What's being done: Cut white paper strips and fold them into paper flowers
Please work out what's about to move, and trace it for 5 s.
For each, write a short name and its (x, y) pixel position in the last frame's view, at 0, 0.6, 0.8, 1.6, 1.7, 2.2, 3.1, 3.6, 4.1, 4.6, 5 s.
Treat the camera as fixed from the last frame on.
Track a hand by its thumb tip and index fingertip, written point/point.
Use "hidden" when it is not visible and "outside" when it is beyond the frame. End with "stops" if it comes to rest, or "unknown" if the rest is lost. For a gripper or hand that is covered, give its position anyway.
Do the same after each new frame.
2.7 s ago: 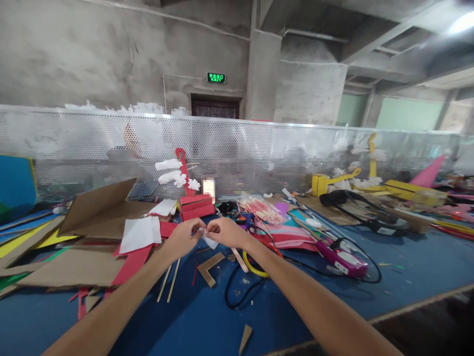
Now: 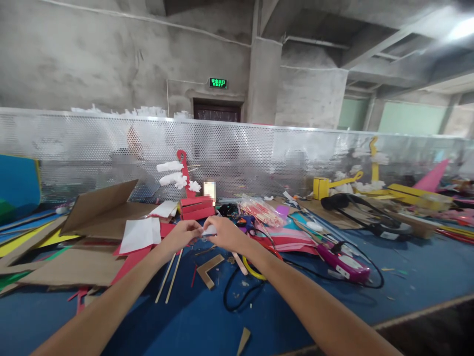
right hand: (209, 238)/(204, 230) (206, 230)/(207, 232) (206, 228)/(205, 229) (208, 227)/(208, 230) (208, 226)/(209, 229) (208, 227)/(208, 229) (208, 226)/(209, 231) (209, 227)/(208, 229) (210, 221)/(217, 233) (206, 232)/(206, 230) (208, 230)/(207, 230)

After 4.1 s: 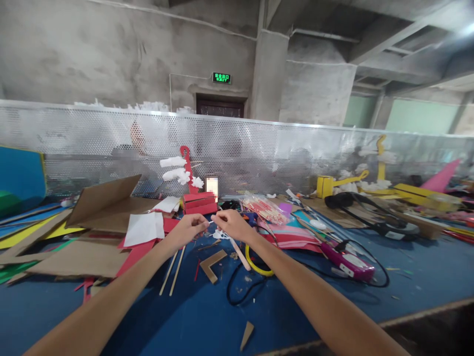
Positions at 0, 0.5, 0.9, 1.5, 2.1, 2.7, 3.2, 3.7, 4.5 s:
right hand: (213, 217)/(220, 229) (210, 228)/(210, 226) (211, 225)/(211, 226) (213, 224)/(211, 224) (213, 219)/(219, 230) (212, 226)/(212, 225) (213, 218)/(217, 229) (214, 225)/(214, 225) (214, 222)/(216, 226)

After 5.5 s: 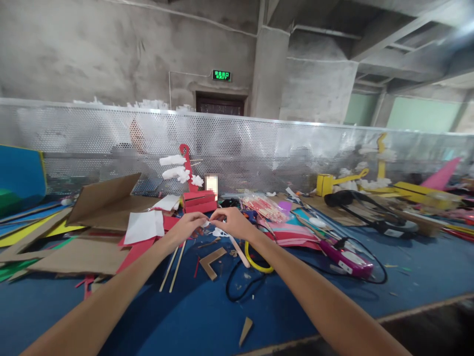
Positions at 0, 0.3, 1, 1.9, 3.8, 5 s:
small folded white paper strip: (207, 222) (210, 225) (210, 231) (221, 225) stops
white paper sheet: (144, 226) (144, 226) (144, 226) (152, 225) (192, 221) (195, 219)
left hand: (207, 221)/(209, 223) (208, 226)/(207, 228) (210, 232)/(208, 234) (149, 219)/(151, 210) unknown
right hand: (212, 223)/(211, 224) (212, 225)/(211, 224) (214, 231)/(213, 234) (223, 225)/(230, 227) (204, 231)/(197, 217) (209, 226)/(201, 209)

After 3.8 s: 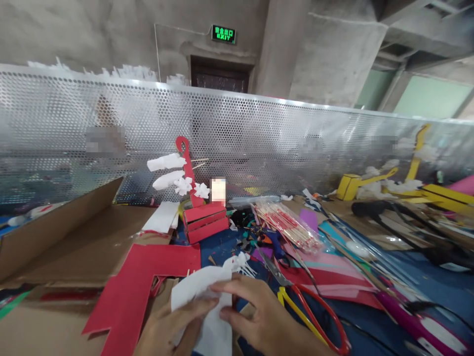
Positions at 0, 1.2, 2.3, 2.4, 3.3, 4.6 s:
white paper sheet: (206, 309) (215, 333) (195, 306) (194, 306) (181, 290) (161, 285)
scissors with yellow and red handles: (290, 294) (290, 294) (289, 297) (288, 297) (267, 277) (260, 303)
right hand: (225, 319)/(212, 289) (234, 315)/(218, 279) (298, 323)/(286, 283) (299, 321)/(289, 288) (276, 306)/(264, 272) (271, 349)/(264, 330)

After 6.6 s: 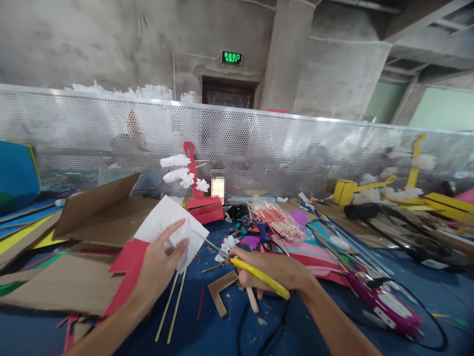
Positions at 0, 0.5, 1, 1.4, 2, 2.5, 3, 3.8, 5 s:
right hand: (234, 277)/(234, 272) (233, 273)/(234, 270) (236, 272)/(234, 271) (236, 274)/(232, 268) (237, 272)/(231, 268) (236, 266)/(233, 268) (237, 264)/(232, 267) (234, 269)/(231, 261) (233, 266)/(231, 267)

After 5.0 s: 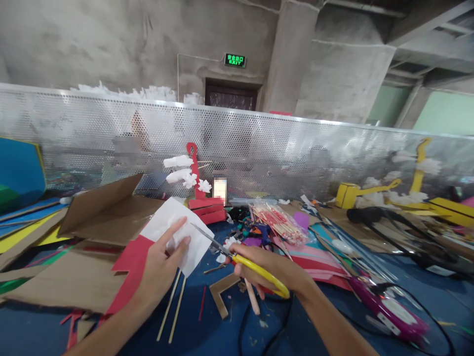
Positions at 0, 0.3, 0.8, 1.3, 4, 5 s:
white paper sheet: (178, 233) (179, 234) (178, 233) (184, 241) (191, 246) (191, 245)
right hand: (236, 268)/(234, 268) (237, 269)/(233, 267) (236, 266)/(232, 263) (235, 268)/(229, 261) (231, 257)/(227, 265) (231, 258)/(226, 262)

